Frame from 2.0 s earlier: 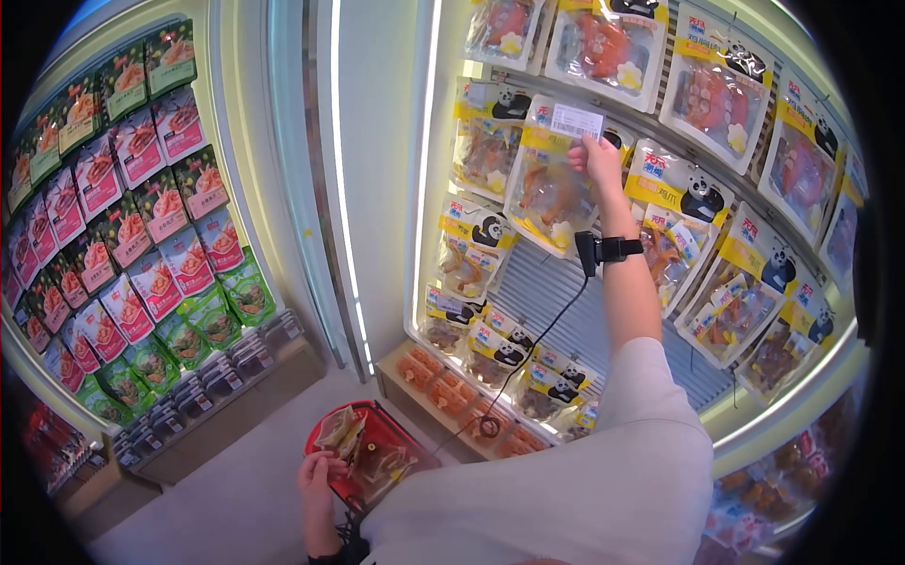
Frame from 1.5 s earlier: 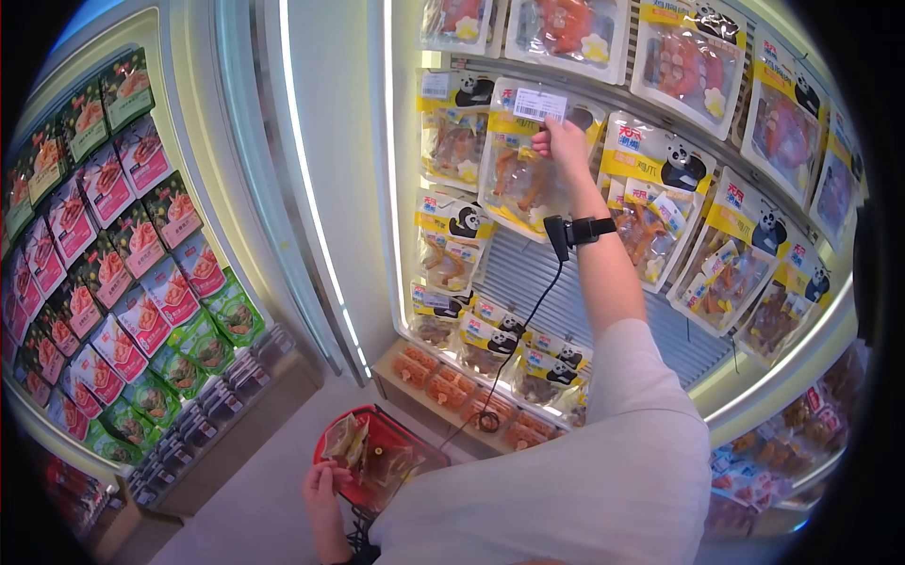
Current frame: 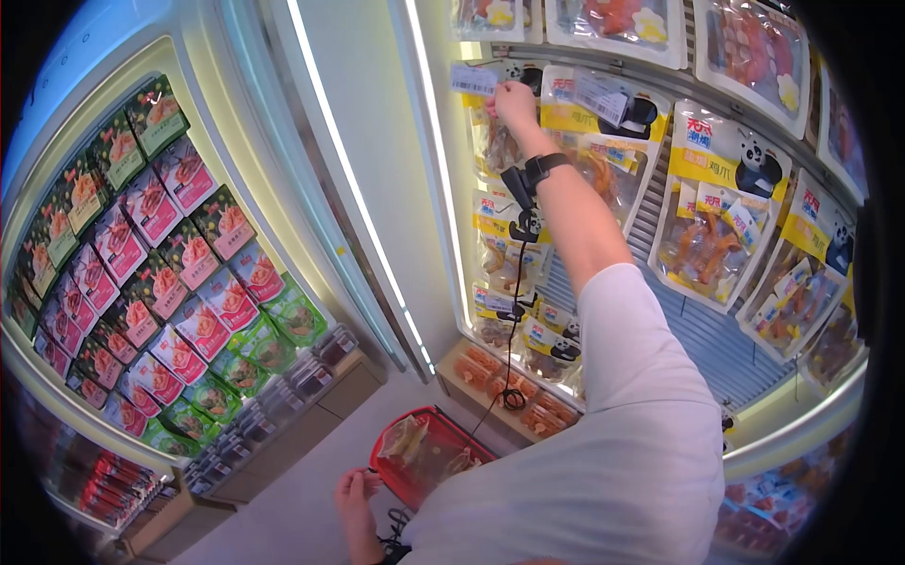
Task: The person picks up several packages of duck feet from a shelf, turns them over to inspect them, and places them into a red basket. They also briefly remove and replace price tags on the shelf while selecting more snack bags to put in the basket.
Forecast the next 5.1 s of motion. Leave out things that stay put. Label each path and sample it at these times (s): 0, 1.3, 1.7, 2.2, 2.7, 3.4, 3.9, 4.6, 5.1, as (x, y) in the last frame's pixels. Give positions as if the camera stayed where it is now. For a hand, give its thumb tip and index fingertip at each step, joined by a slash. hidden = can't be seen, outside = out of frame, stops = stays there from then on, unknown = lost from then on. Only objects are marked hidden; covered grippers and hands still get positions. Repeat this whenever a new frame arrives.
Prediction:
yellow and white duck feet pouch: (503, 246) (503, 246) (502, 248) (491, 274) (549, 321) (489, 361) (439, 446) (391, 457) (421, 435)
left hand: (356, 474)/(366, 471) (297, 535)/(301, 531) (320, 546)/(325, 545) (312, 518)/(316, 515) (376, 483)/(378, 477) (372, 504)/(374, 496) (348, 542)/(352, 538) (379, 564)/(383, 562) (453, 533)/(447, 538)
right hand: (498, 85)/(492, 92) (525, 301)/(537, 293) (522, 246)/(521, 254) (520, 247)/(515, 253) (510, 259)/(505, 266) (479, 302)/(463, 310) (440, 433)/(444, 434) (390, 450)/(382, 445) (434, 433)/(435, 430)

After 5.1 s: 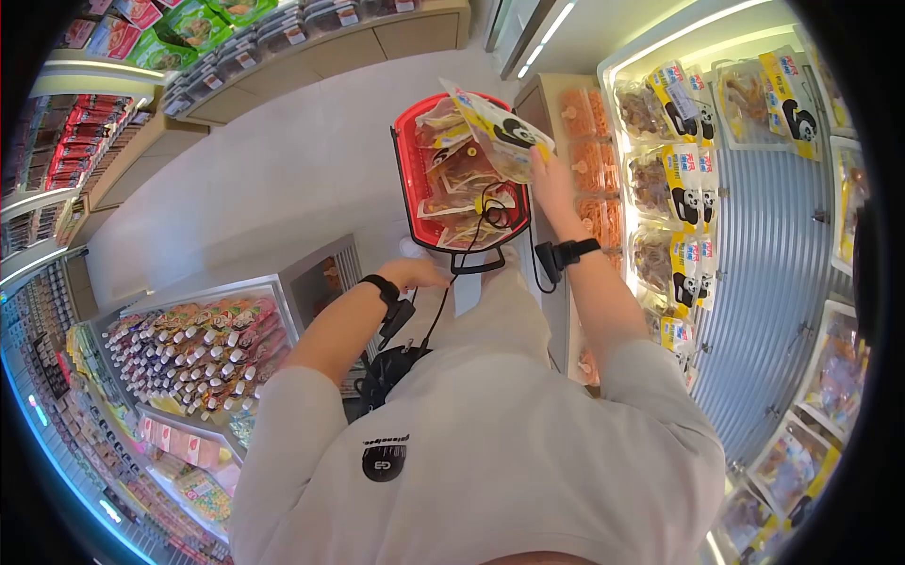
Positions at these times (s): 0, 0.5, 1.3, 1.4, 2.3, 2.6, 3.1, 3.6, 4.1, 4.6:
yellow and white duck feet pouch: (498, 136) (522, 175) (502, 213) (507, 216) (471, 214) stops
yellow and white duck feet pouch: (765, 102) (765, 102) (765, 102) (765, 102) (765, 102) (765, 102) (765, 102) (748, 89) (744, 86) (745, 81)
left hand: (452, 286)/(435, 279) (554, 363)/(569, 356) (461, 324)/(459, 308) (450, 320)/(450, 306) (371, 321)/(377, 306) (376, 263)/(388, 247) (369, 205)/(378, 199) (411, 214)/(415, 209) (413, 200)/(422, 199) (408, 182)/(417, 180)
right hand: (534, 153)/(533, 148) (591, 182)/(585, 173) (537, 232)/(535, 230) (540, 234)/(539, 231) (490, 237)/(497, 228) (599, 222)/(598, 221) (779, 165)/(785, 169) (792, 134)/(794, 137) (789, 131)/(783, 127) (809, 143)/(793, 136)

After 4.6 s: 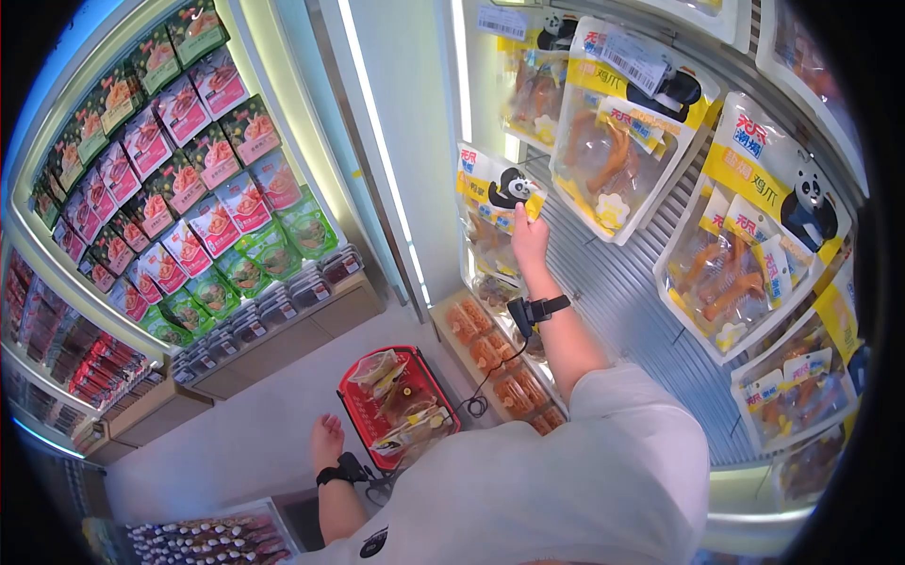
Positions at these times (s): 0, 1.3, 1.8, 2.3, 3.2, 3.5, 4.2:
yellow and white duck feet pouch: (496, 212) (435, 408) (385, 359) (374, 361) (392, 434) (378, 428) (343, 329)
left hand: (320, 416)/(329, 414) (326, 474)/(347, 461) (321, 427)/(334, 409) (323, 400)/(336, 390) (321, 481)/(339, 470) (309, 466)/(331, 463) (288, 365)/(304, 362)
right hand: (519, 207)/(517, 216) (365, 368)/(321, 362) (410, 338)/(393, 336) (408, 337)/(410, 342) (422, 440)/(414, 439) (416, 457)/(408, 464) (380, 332)/(375, 341)

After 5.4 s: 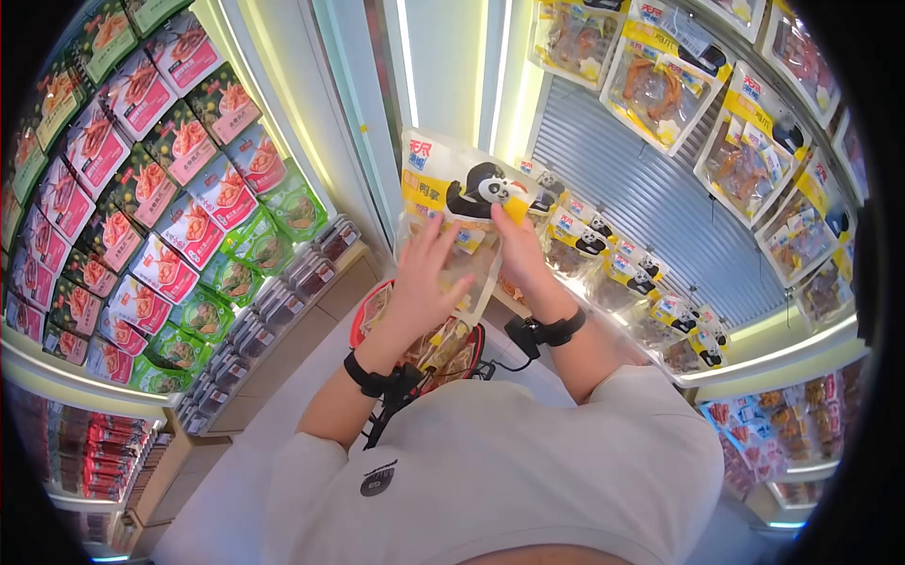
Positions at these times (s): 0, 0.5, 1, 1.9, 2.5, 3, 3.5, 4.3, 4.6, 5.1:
yellow and white duck feet pouch: (455, 226) (507, 273) (504, 236) (539, 152) (560, 130) (552, 123) (555, 125) (556, 122) (552, 121) (543, 117)
left hand: (458, 268)/(447, 223) (433, 243)/(437, 256) (426, 212)/(417, 222) (364, 292)/(366, 299) (365, 303)/(370, 308) (372, 307)/(377, 313) (370, 303)/(374, 310) (374, 312)/(378, 318) stops
right hand: (494, 208)/(486, 198) (572, 241)/(556, 233) (573, 209)/(565, 216) (586, 129)/(581, 136) (594, 117)/(594, 122) (579, 112)/(593, 109) (574, 98)/(585, 94) (565, 89)/(565, 93) (558, 86)/(559, 88) (552, 83)/(553, 87)

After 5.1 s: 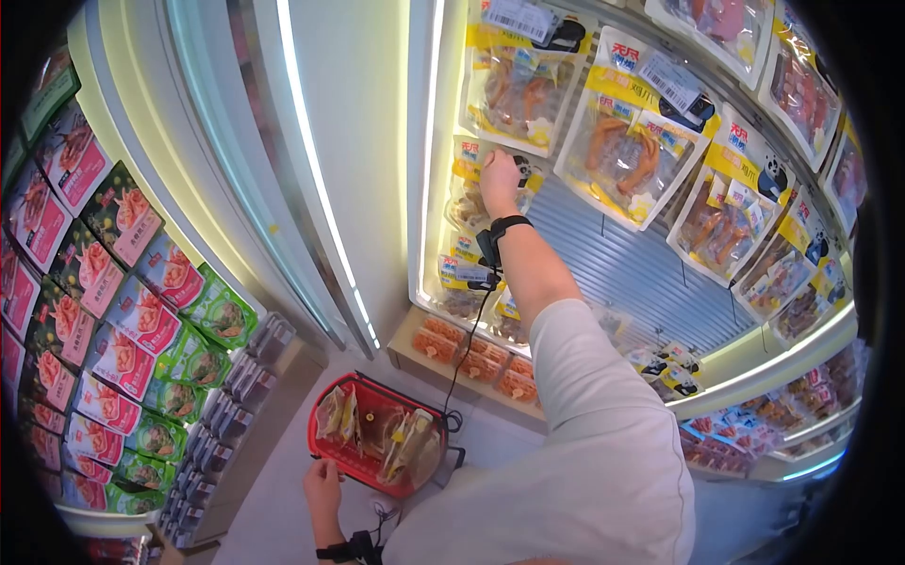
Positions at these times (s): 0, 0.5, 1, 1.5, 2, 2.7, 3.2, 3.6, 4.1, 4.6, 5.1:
left hand: (330, 462)/(336, 465) (330, 463)/(334, 467) (330, 464)/(334, 467) (322, 464)/(328, 467) (334, 446)/(339, 447) (353, 466)/(358, 462) (414, 485)/(418, 480) (495, 462)/(492, 455) (574, 454)/(569, 448) (585, 494)/(580, 485) (600, 453)/(593, 444)
right hand: (492, 153)/(494, 157) (488, 153)/(492, 158) (490, 153)/(492, 156) (505, 237)/(513, 228) (572, 356)/(570, 357) (577, 443)/(572, 446) (601, 477)/(595, 482) (642, 417)/(637, 420) (683, 418)/(677, 419) (687, 441)/(684, 442) (717, 355)/(720, 355)

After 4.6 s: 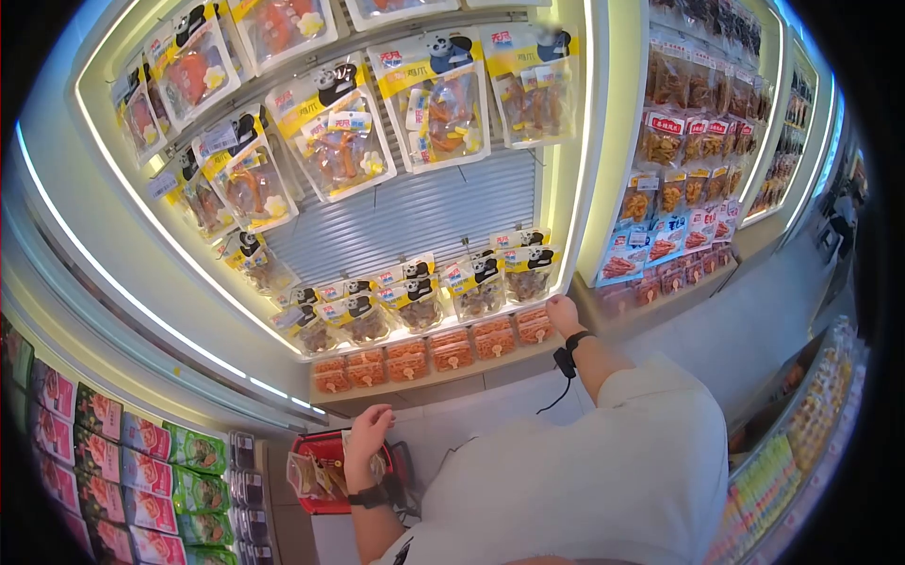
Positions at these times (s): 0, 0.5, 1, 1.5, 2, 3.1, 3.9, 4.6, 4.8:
left hand: (388, 413)/(389, 409) (382, 375)/(381, 372) (386, 340)/(384, 338) (358, 295)/(356, 296) (281, 246)/(298, 250) (281, 236)/(283, 239) stops
right hand: (548, 302)/(549, 304) (484, 218)/(492, 214) (452, 186)/(463, 182) (402, 228)/(412, 229) (339, 245)/(339, 249) (286, 220)/(288, 223) (284, 224)/(286, 228) (299, 236)/(299, 241) (337, 237)/(335, 242)

